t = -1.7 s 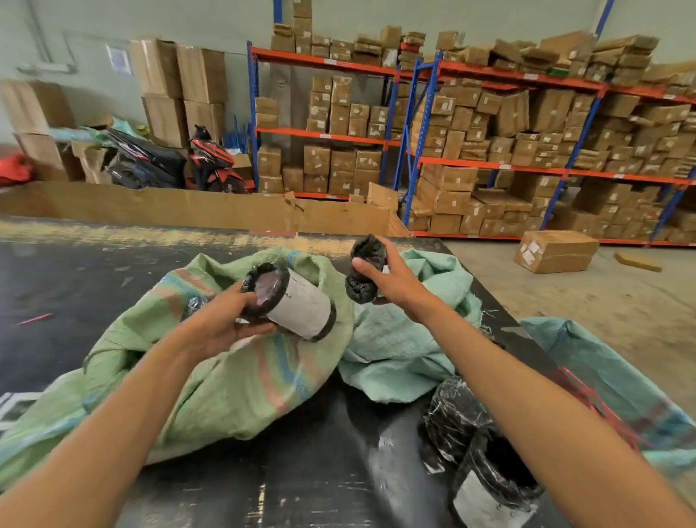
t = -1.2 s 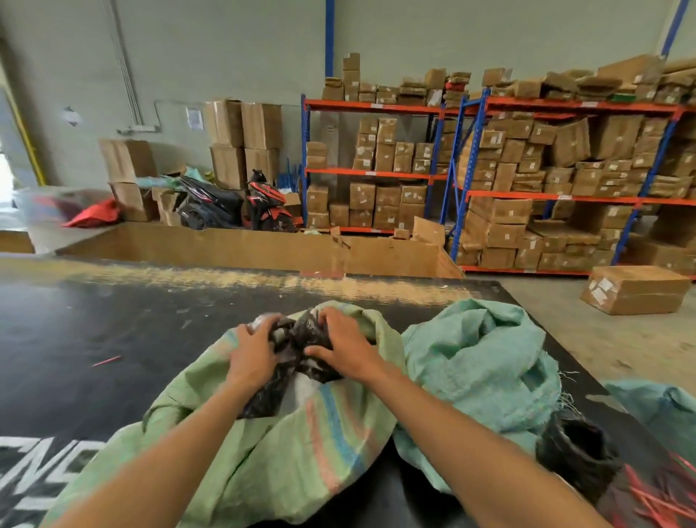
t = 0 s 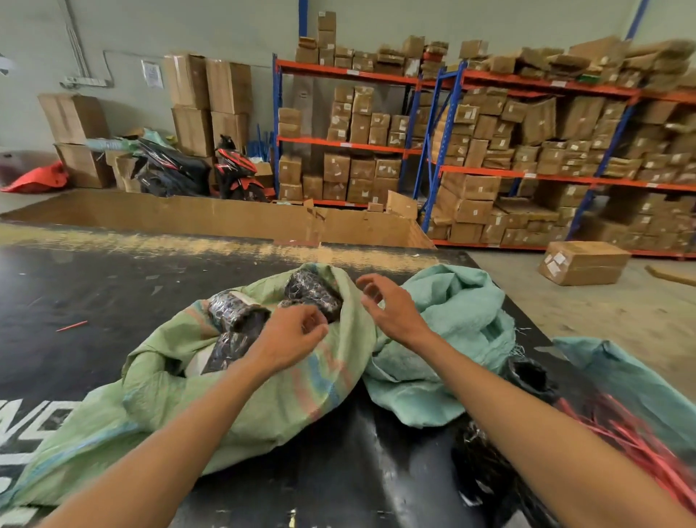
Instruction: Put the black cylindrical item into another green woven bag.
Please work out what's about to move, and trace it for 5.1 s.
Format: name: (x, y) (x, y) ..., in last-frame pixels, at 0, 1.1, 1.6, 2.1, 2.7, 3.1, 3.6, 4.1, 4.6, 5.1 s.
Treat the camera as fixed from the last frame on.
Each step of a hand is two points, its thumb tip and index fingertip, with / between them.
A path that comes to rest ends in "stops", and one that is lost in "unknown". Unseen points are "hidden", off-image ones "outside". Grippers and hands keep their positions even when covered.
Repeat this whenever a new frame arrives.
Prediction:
green woven sack with stripes: (234, 392) (234, 392) (234, 392) (234, 392) (234, 392) (234, 392) (234, 392) (270, 323) (273, 390) (273, 398)
small black wrapped parcel: (478, 452) (531, 425) (485, 319) (227, 281) (190, 330) (194, 343) (200, 342) (228, 347) (259, 353) (259, 353)
black wrapped hollow cylinder: (527, 378) (547, 374) (539, 283) (332, 266) (272, 294) (273, 296) (280, 306) (270, 309) stops
left hand: (324, 327)/(323, 333) (504, 442)/(494, 421) (454, 333)/(432, 329) (227, 295)/(208, 297) (178, 328)/(175, 345) (192, 343)/(176, 359) (214, 340)/(168, 345) (158, 198)/(152, 215) (232, 291)/(224, 309) (256, 303)/(227, 284)
right hand: (361, 295)/(356, 284) (519, 386)/(531, 388) (512, 281)/(523, 287) (341, 259)/(341, 263) (280, 278)/(297, 301) (288, 285)/(329, 276) (303, 291)/(347, 299) (377, 208)/(370, 205) (357, 308)/(355, 296) (359, 313)/(357, 295)

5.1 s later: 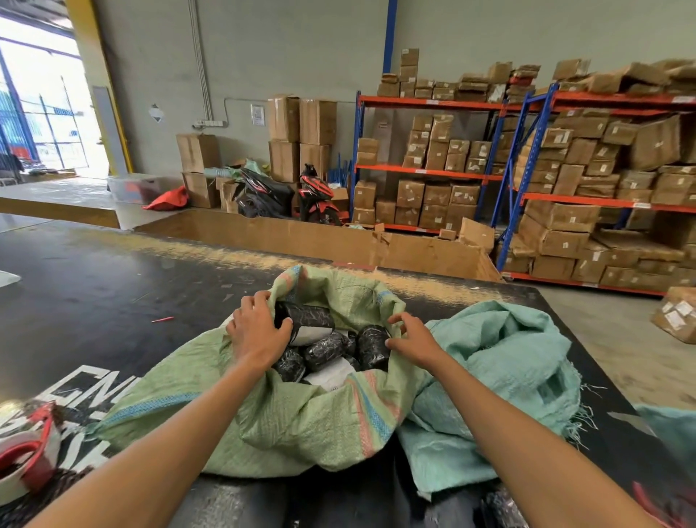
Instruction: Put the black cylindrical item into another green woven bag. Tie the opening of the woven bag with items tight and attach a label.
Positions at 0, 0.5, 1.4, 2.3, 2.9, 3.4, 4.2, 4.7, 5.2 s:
green woven sack with stripes: (294, 408) (299, 390) (299, 390) (299, 390) (292, 400) (293, 352) (295, 256) (345, 309) (388, 388)
black wrapped roll: (502, 509) (502, 509) (503, 422) (292, 313) (287, 318) hidden hidden hidden hidden
black wrapped cylinder with white label: outside outside (599, 516) (348, 320) (336, 321) (336, 321) hidden hidden hidden
left hand: (288, 318)/(267, 298) (465, 444)/(459, 438) (501, 421)/(492, 412) (267, 337)/(290, 293) (284, 326)/(216, 300) (240, 287)/(245, 286) (253, 165)/(250, 151) (298, 180)/(298, 171) (289, 268)/(291, 234)
right hand: (387, 341)/(388, 322) (472, 403)/(477, 399) (568, 454)/(547, 450) (350, 343)/(353, 311) (396, 348)/(410, 341) (404, 258)/(389, 269) (430, 144)/(424, 143) (508, 151)/(494, 155) (514, 290)/(522, 288)

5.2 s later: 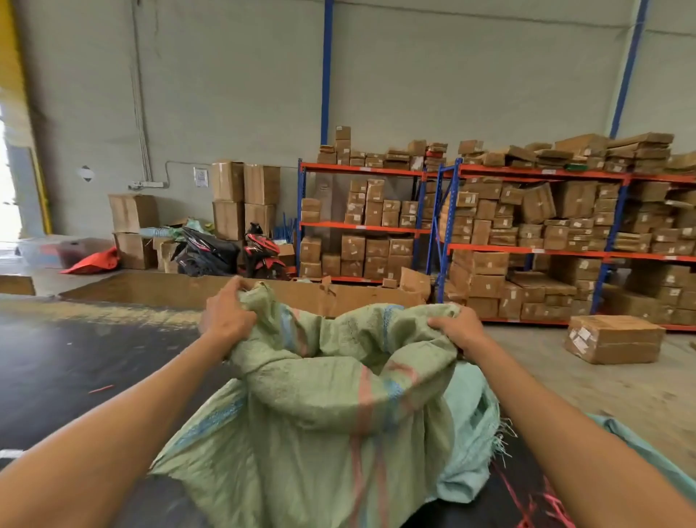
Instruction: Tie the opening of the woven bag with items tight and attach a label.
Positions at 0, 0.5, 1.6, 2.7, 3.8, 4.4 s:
green woven sack with stripes: (337, 408) (357, 423) (390, 382) (381, 368) (378, 351) (384, 341)
left hand: (249, 317)/(249, 289) (270, 283)/(277, 309) (261, 252)/(275, 245) (237, 263)/(240, 259) (259, 220)/(258, 215) (287, 171)/(294, 179)
right hand: (428, 321)/(433, 319) (486, 270)/(446, 294) (499, 260)/(498, 252) (550, 279)/(550, 287) (511, 242)/(505, 208) (498, 226)/(513, 238)

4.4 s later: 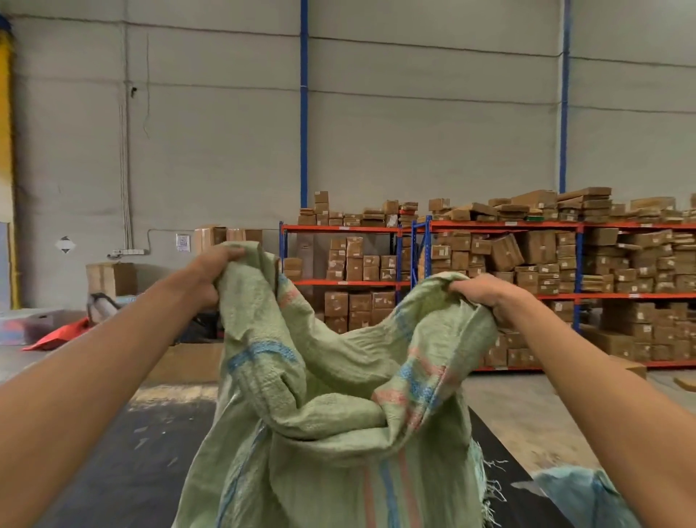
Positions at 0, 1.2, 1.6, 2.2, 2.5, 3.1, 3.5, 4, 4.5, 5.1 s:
green woven sack with stripes: (343, 414) (318, 410) (308, 426) (302, 421) (297, 423) (310, 381) (310, 369) (298, 357) (316, 369) (306, 370)
right hand: (446, 292)/(461, 302) (308, 347)/(308, 288) (313, 338)/(320, 298) (287, 330)/(298, 295) (338, 292)/(349, 260) (385, 172)/(379, 193) (361, 164)/(356, 143) (336, 289)/(329, 299) (321, 189)/(328, 178) (346, 290)/(348, 285)

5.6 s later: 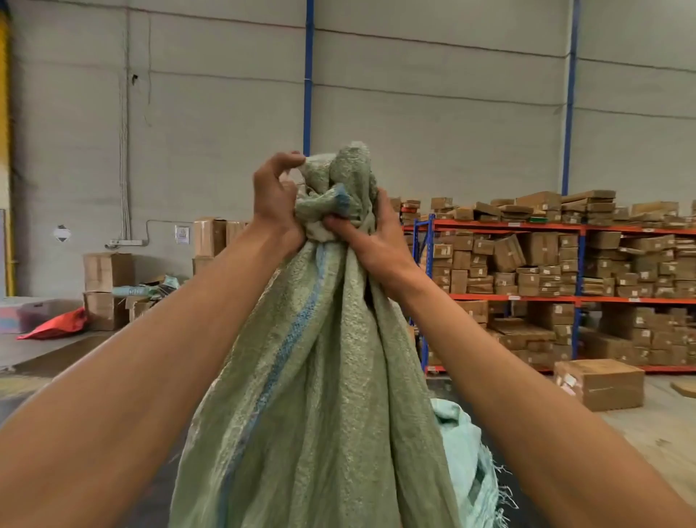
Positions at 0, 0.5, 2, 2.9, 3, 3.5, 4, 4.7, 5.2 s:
green woven sack with stripes: (321, 370) (321, 344) (332, 456) outside outside outside outside outside outside
red plastic tie string: hidden hidden hidden hidden hidden hidden outside (559, 509) (480, 515)
left hand: (309, 164)/(324, 160) (324, 156)/(320, 150) (364, 428)/(382, 432) (408, 498)/(391, 501) (404, 514)/(390, 518) outside outside (383, 488)/(387, 520) (343, 424)/(357, 424)
right hand: (324, 220)/(350, 193) (337, 140)/(363, 148) (396, 210)/(386, 215) (433, 394)/(438, 394) (452, 445)/(452, 442) outside outside (542, 465)/(540, 474) (408, 431)/(405, 440)

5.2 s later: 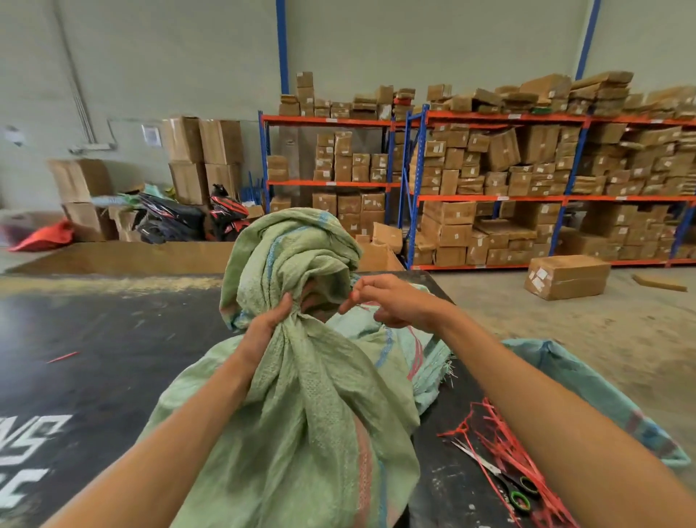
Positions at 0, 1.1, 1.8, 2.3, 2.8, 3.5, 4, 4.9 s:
green woven sack with stripes: (299, 386) (290, 370) (295, 383) (289, 389) stops
red plastic tie string: (413, 351) (324, 291) (338, 317) (326, 300) (290, 280) (289, 280) (294, 298) (291, 315)
left hand: (297, 287)/(315, 291) (304, 297)/(313, 307) (287, 305)/(242, 323) (252, 291)/(244, 317) (262, 282)/(283, 298) (279, 306)/(276, 306) (294, 313)/(292, 310) (268, 325)/(283, 308)
right hand: (358, 292)/(355, 299) (334, 287)/(342, 298) (330, 313)/(346, 332) (325, 291)/(335, 314) (324, 284)/(305, 291) (310, 298)/(310, 299) (292, 291)/(296, 294) (293, 312)/(299, 325)

